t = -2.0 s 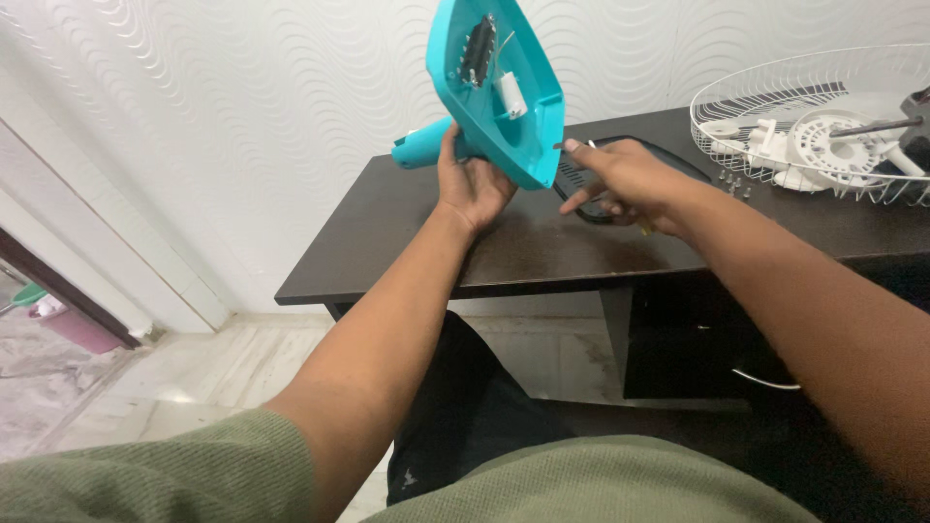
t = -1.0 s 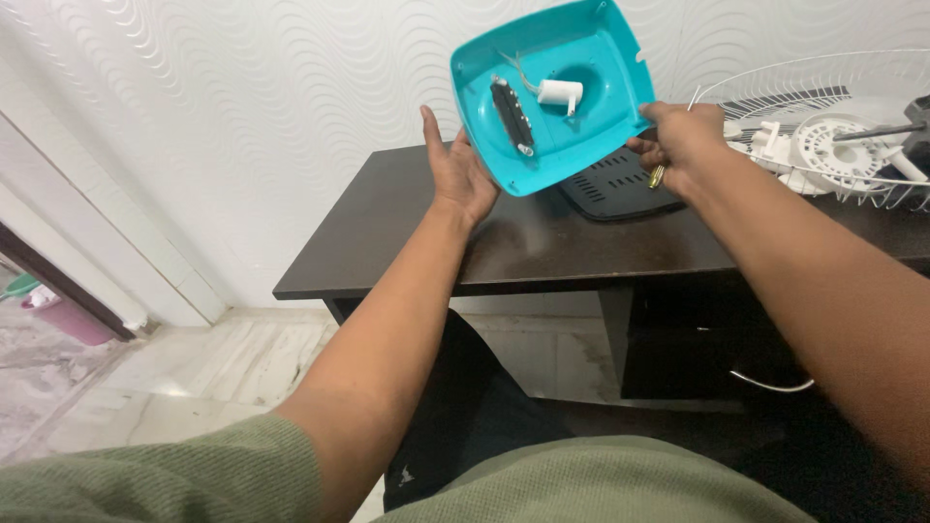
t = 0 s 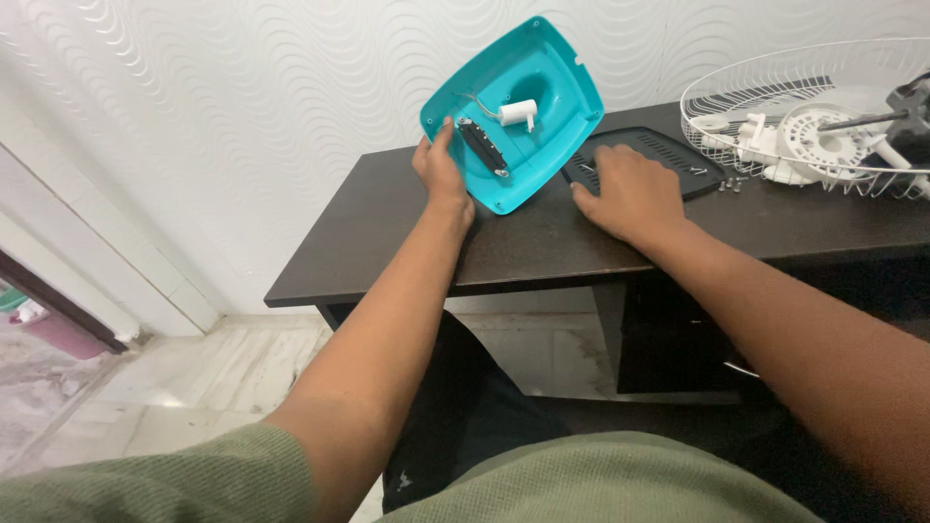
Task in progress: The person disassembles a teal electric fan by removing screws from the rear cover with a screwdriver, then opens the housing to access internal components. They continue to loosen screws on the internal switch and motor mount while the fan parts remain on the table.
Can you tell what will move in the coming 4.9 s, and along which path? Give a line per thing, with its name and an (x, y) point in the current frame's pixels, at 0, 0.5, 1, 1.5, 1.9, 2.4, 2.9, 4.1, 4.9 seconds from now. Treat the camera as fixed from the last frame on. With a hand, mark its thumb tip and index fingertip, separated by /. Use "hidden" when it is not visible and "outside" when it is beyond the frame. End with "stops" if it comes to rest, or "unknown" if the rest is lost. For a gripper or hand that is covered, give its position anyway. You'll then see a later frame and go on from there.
teal plastic fan base: (511, 115) (525, 126) (537, 121) (540, 121) (541, 120) (543, 121) (541, 123) stops
yellow-handled screwdriver: (602, 157) (590, 170) (576, 170) (573, 181) (579, 175) (577, 181) stops
left hand: (447, 120)/(455, 116) (472, 119)/(472, 112) (514, 138)/(495, 119) (518, 145)/(503, 122) (520, 142)/(512, 127) (522, 137)/(516, 127) (519, 137)/(518, 127) (519, 136)/(517, 128) (516, 131)/(517, 128)
right hand: (577, 190)/(605, 175) (604, 181)/(586, 156) (576, 185)/(572, 157) (565, 188)/(565, 180) (567, 179)/(569, 171) (563, 186)/(569, 182) stops

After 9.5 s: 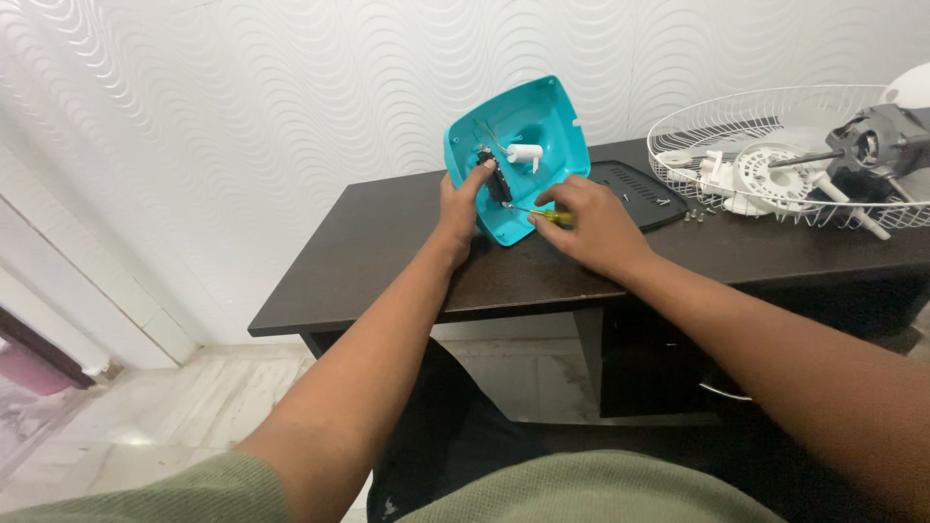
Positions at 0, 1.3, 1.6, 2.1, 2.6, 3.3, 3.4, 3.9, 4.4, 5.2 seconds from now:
yellow-handled screwdriver: (546, 214) (547, 213) (544, 214) (530, 197) (522, 203) (644, 186) (643, 186) (644, 189) (648, 187) (639, 195)
small metal screw: (506, 205) (509, 205) (509, 204) (507, 206) hidden hidden hidden (627, 213) stops
left hand: (490, 164)/(495, 162) (490, 164)/(497, 162) (490, 162)/(494, 162) (488, 162)/(493, 163) (490, 163)/(494, 164) (491, 161)/(494, 162) (492, 162)/(493, 160) (491, 162)/(494, 162) (485, 158)/(489, 159) (495, 124)/(484, 109)
right hand: (536, 221)/(543, 208) (547, 224)/(544, 208) (549, 224)/(553, 214) (507, 208)/(524, 200) (515, 211)/(522, 202) (628, 206)/(634, 194) (626, 209)/(627, 197) (632, 212)/(627, 200) (637, 207)/(628, 198) (624, 202)/(630, 192)

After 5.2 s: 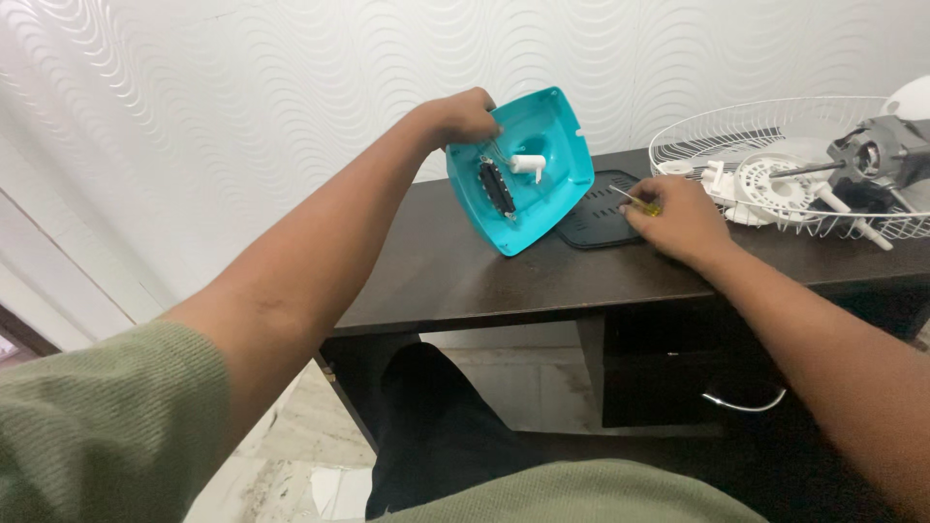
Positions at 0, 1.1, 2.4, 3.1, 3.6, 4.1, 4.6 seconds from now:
teal plastic fan base: (520, 169) (498, 157) stops
yellow-handled screwdriver: (639, 203) (528, 209) (551, 211) (544, 211) (531, 198) (518, 198) (517, 201)
left hand: (498, 132)/(487, 118) (471, 169)/(456, 168) (498, 198)/(493, 175) (488, 189)/(490, 180) stops
right hand: (625, 211)/(631, 201) (530, 217)/(533, 201) (542, 217)/(538, 205) (530, 219)/(535, 209) (530, 212)/(516, 201) (515, 208)/(535, 198) (514, 221)/(517, 196)

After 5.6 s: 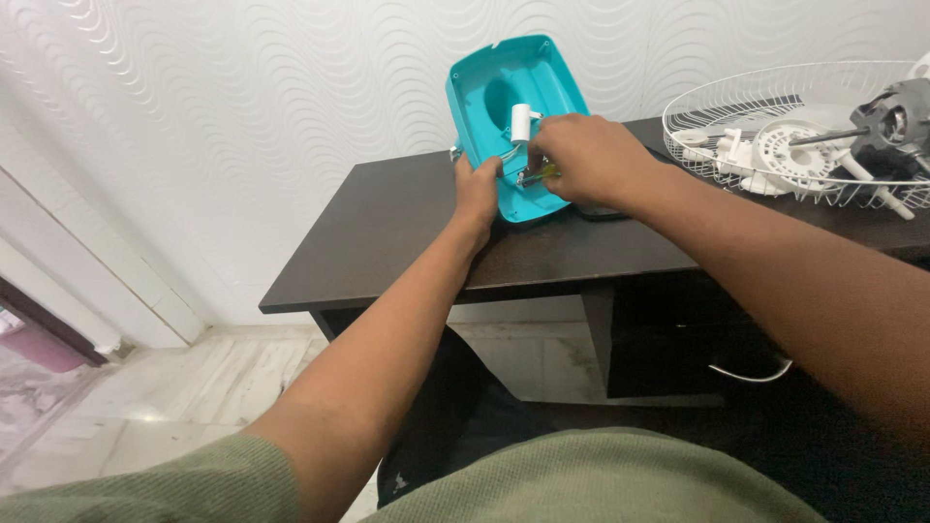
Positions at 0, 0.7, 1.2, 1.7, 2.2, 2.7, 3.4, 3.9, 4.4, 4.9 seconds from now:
yellow-handled screwdriver: (543, 171) (546, 171) (549, 171) (548, 171) (549, 178) (549, 180) (555, 172) (553, 177) (552, 186) (571, 193)
right hand: (547, 184)/(539, 172) (535, 190)/(547, 171) (542, 181)/(537, 169) (545, 182)/(540, 168) (544, 188)/(539, 180) (549, 189)/(544, 179) (552, 183)/(545, 174) (556, 187)/(548, 174) (553, 201)/(554, 180) (560, 214)/(568, 195)

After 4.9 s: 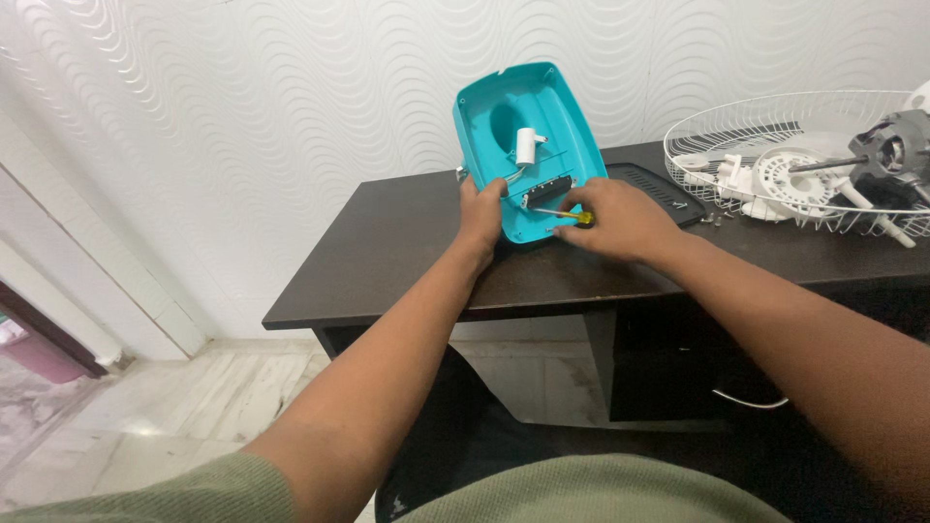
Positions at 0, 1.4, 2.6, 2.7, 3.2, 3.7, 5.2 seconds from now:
teal plastic fan base: (527, 151) (532, 152) (530, 152) (531, 152) (530, 153) (513, 152) (505, 170)
yellow-handled screwdriver: (570, 215) (665, 183) (668, 188) (664, 192) (665, 189) (664, 186) (640, 188)
small metal screw: (527, 206) hidden hidden (654, 214) (638, 217) (638, 217) hidden
left hand: (500, 185)/(504, 180) (501, 184)/(504, 179) (502, 184)/(504, 180) (502, 186)/(504, 180) (502, 185)/(502, 179) (465, 159)/(459, 144) (491, 188)/(465, 178)
right hand: (559, 235)/(567, 217) (650, 196)/(653, 187) (659, 207)/(660, 197) (663, 214)/(657, 204) (667, 205)/(658, 197) (660, 201)/(656, 193) (631, 196)/(642, 174)

